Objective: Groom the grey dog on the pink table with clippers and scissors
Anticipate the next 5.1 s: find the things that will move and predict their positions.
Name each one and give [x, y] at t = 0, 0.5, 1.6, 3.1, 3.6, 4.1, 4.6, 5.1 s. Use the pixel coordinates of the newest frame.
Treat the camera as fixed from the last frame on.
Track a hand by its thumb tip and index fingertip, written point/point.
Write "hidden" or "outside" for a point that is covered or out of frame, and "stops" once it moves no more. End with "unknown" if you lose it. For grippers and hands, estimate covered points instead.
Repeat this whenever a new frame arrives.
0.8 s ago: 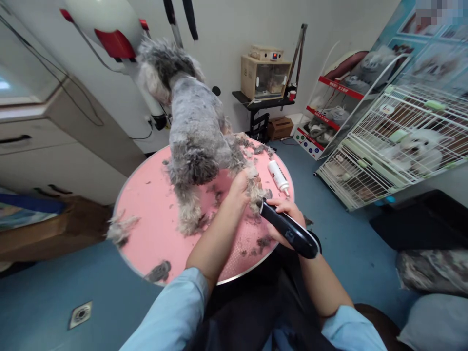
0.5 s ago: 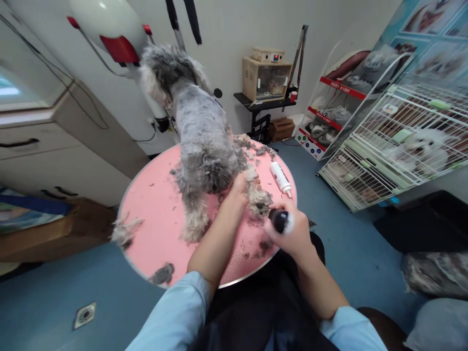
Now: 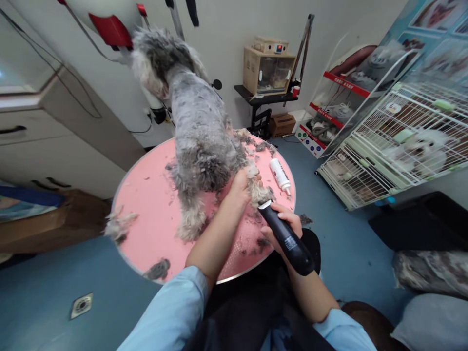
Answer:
black and white electric clippers: [286, 237] [275, 247] [308, 221] hidden [273, 248] [297, 224] [292, 226] [298, 212]
right hand: [265, 233]/[282, 221] [255, 231]/[270, 223] [284, 223]/[290, 213] unknown

